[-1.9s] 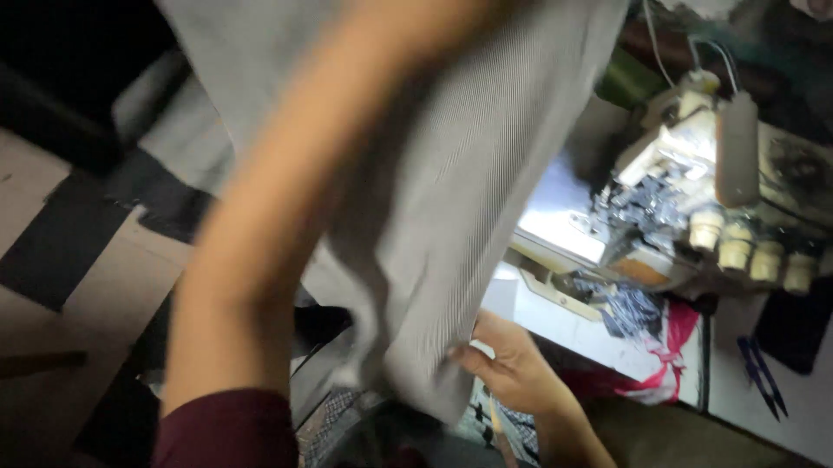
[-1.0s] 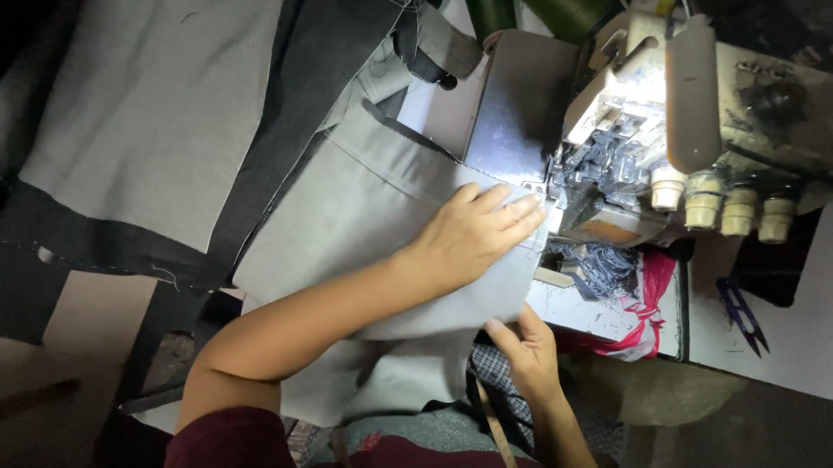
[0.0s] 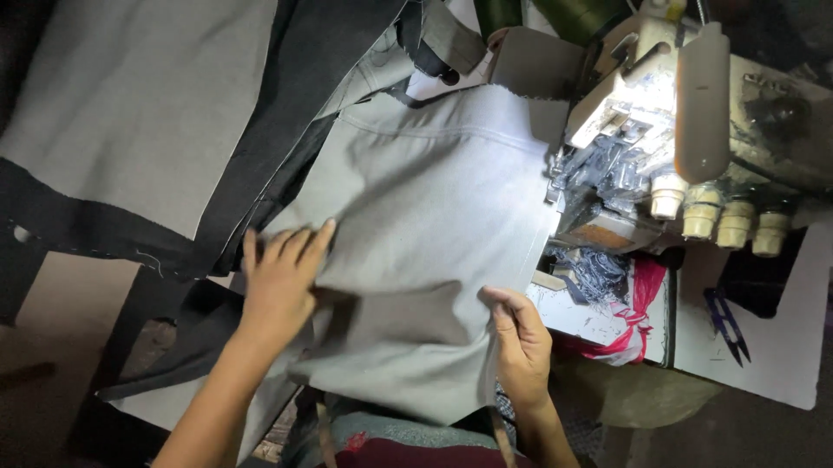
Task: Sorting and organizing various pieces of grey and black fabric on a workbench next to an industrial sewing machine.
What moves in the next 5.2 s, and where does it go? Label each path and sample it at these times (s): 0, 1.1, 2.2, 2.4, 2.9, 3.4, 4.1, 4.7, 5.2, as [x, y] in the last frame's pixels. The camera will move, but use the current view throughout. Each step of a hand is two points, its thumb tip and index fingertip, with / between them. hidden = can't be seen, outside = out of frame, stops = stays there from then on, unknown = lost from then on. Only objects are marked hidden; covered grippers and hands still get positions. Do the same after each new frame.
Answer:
grey denim trouser panel: [416, 247] [418, 195] [416, 138] [430, 164] [424, 267] [382, 283] outside [168, 422] [130, 378]
left hand: [299, 291]/[328, 223] [505, 310]/[510, 291] [497, 192]/[513, 179] [528, 109]/[530, 8] [447, 293]/[436, 227] [393, 311]/[410, 279] outside outside [186, 82]/[168, 60]
right hand: [498, 308]/[489, 291] [539, 271]/[534, 243] [541, 220]/[545, 198] [543, 248]/[540, 234] [525, 260]/[513, 246] [408, 358]/[398, 341] outside [251, 435]/[237, 427] [227, 344]/[216, 336]

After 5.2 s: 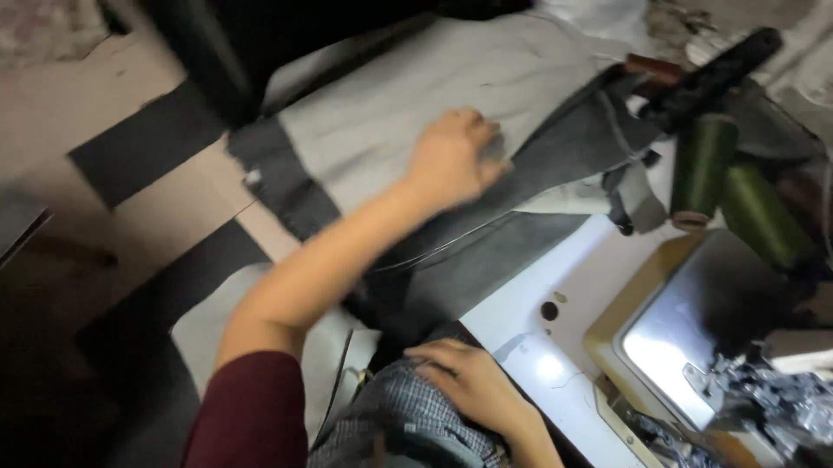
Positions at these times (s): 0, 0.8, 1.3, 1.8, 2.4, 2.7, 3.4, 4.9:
grey denim trouser panel: [423, 117] [465, 132] [511, 174] [581, 275] [584, 308] [537, 342] [558, 358] [579, 353]
left hand: [498, 157]/[490, 135] [377, 55]/[369, 38] [531, 328]/[567, 304] [634, 330]/[606, 328] [730, 225]/[703, 232] [707, 400]/[730, 390] [701, 449]/[756, 425] [717, 393]/[755, 386]
right hand: [419, 368]/[405, 353] [529, 328]/[517, 316] [635, 331]/[625, 290] [582, 385]/[633, 388] [593, 396]/[578, 372] outside outside/[594, 462] outside/[660, 442]

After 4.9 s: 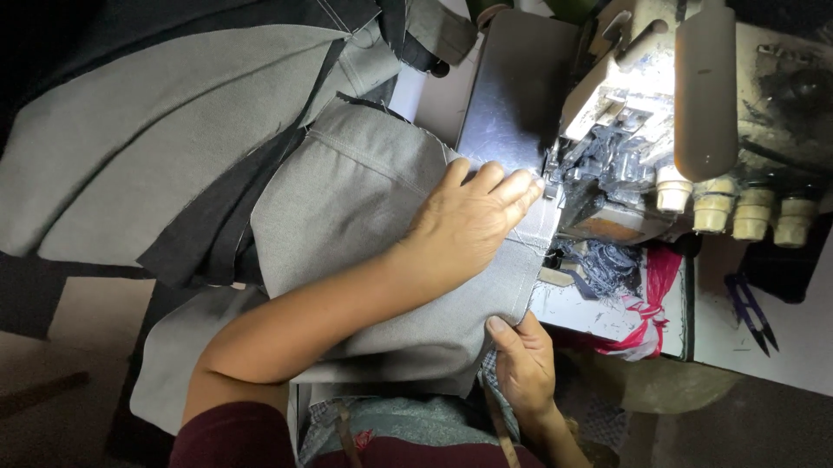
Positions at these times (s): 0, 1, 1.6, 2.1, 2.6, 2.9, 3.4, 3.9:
grey denim trouser panel: [391, 247] [420, 236] [442, 198] [450, 205] [450, 188] [458, 162] [455, 111] [419, 240]
left hand: [504, 213]/[539, 182] [342, 276]/[364, 244] [418, 316]/[377, 209] [384, 283]/[409, 197] [394, 213]/[427, 146] [404, 160]/[437, 93] [414, 134]/[433, 57] [421, 319]/[377, 261]
right hand: [497, 322]/[496, 284] [502, 303]/[484, 277] [492, 288]/[488, 266] [525, 279]/[483, 273] [529, 258]/[500, 256] [526, 236]/[496, 253] [536, 234]/[497, 263] [512, 251]/[490, 238]

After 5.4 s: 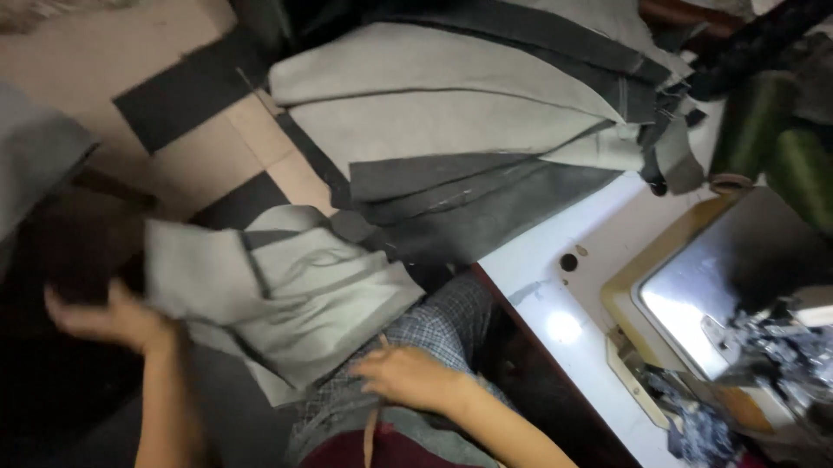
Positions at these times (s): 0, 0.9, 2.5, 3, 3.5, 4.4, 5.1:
grey denim trouser panel: [286, 299] [556, 296] stops
grey denim trouser panel: [442, 104] [451, 86] [424, 118] [525, 125] [584, 210] [554, 293] [581, 304]
left hand: [133, 281]/[68, 289] [609, 79]/[618, 59] unknown
right hand: [367, 391]/[354, 373] [497, 306]/[483, 299] [582, 100]/[606, 54] [541, 231]/[549, 196] [655, 348]/[639, 311] [625, 419]/[618, 389] [668, 415]/[663, 382]

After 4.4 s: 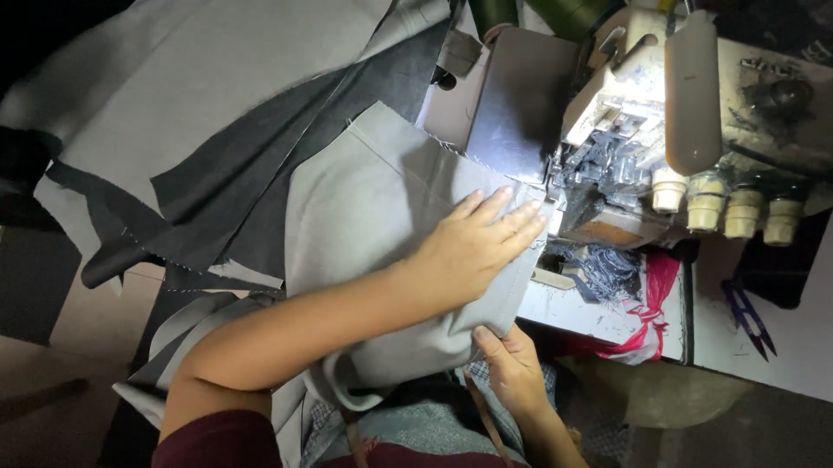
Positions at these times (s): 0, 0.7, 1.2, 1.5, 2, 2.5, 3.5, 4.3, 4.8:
grey denim trouser panel: [397, 247] [424, 238] [433, 226] [428, 216] [450, 180] [437, 156] [472, 136] [455, 210] [426, 218]
left hand: [508, 248]/[542, 220] [378, 254]/[378, 219] [369, 283]/[331, 224] [359, 249]/[332, 189] [375, 144]/[316, 77] [473, 288]/[503, 269] [418, 137]/[474, 117] [439, 360]/[439, 303] [432, 335]/[395, 207]
right hand: [481, 331]/[468, 307] [509, 304]/[499, 274] [517, 276]/[508, 247] [514, 289]/[503, 263] [543, 264]/[554, 238] [549, 251]/[537, 239] [517, 228]/[527, 198] [516, 251]/[517, 230] [424, 388]/[408, 370]

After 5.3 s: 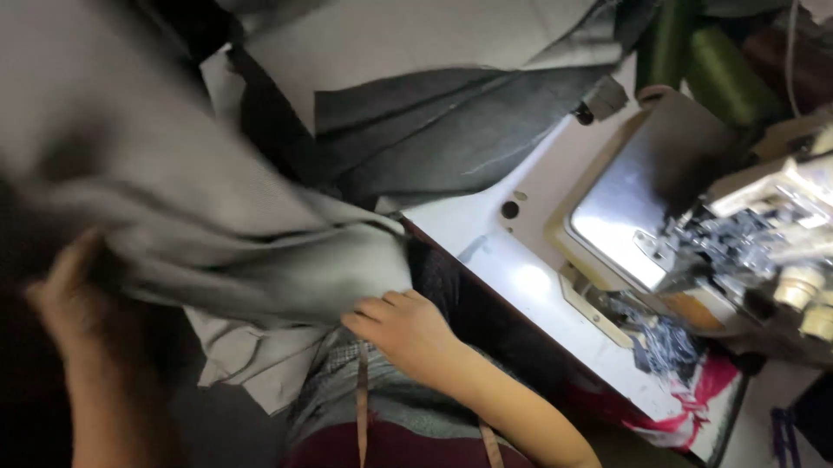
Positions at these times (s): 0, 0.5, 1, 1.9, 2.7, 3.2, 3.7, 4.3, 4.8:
grey denim trouser panel: [221, 227] [269, 280] stops
grey denim trouser panel: [416, 45] [416, 45] [436, 17] [489, 170] [509, 199] [510, 261] [524, 258] [541, 250] [558, 239]
left hand: [122, 227]/[93, 206] [190, 196]/[168, 176] [357, 19]/[357, 3] [398, 169]/[383, 144] [475, 424]/[504, 405] [612, 293]/[647, 266] [632, 276]/[669, 246] [419, 245]/[464, 201] [469, 205]/[497, 162]
right hand: [381, 335]/[357, 326] [395, 290]/[371, 290] [475, 247]/[467, 238] [508, 84]/[489, 80] [649, 236]/[630, 184] [607, 348]/[632, 327] [591, 348]/[593, 318] [593, 331]/[619, 310] [595, 341]/[594, 322]

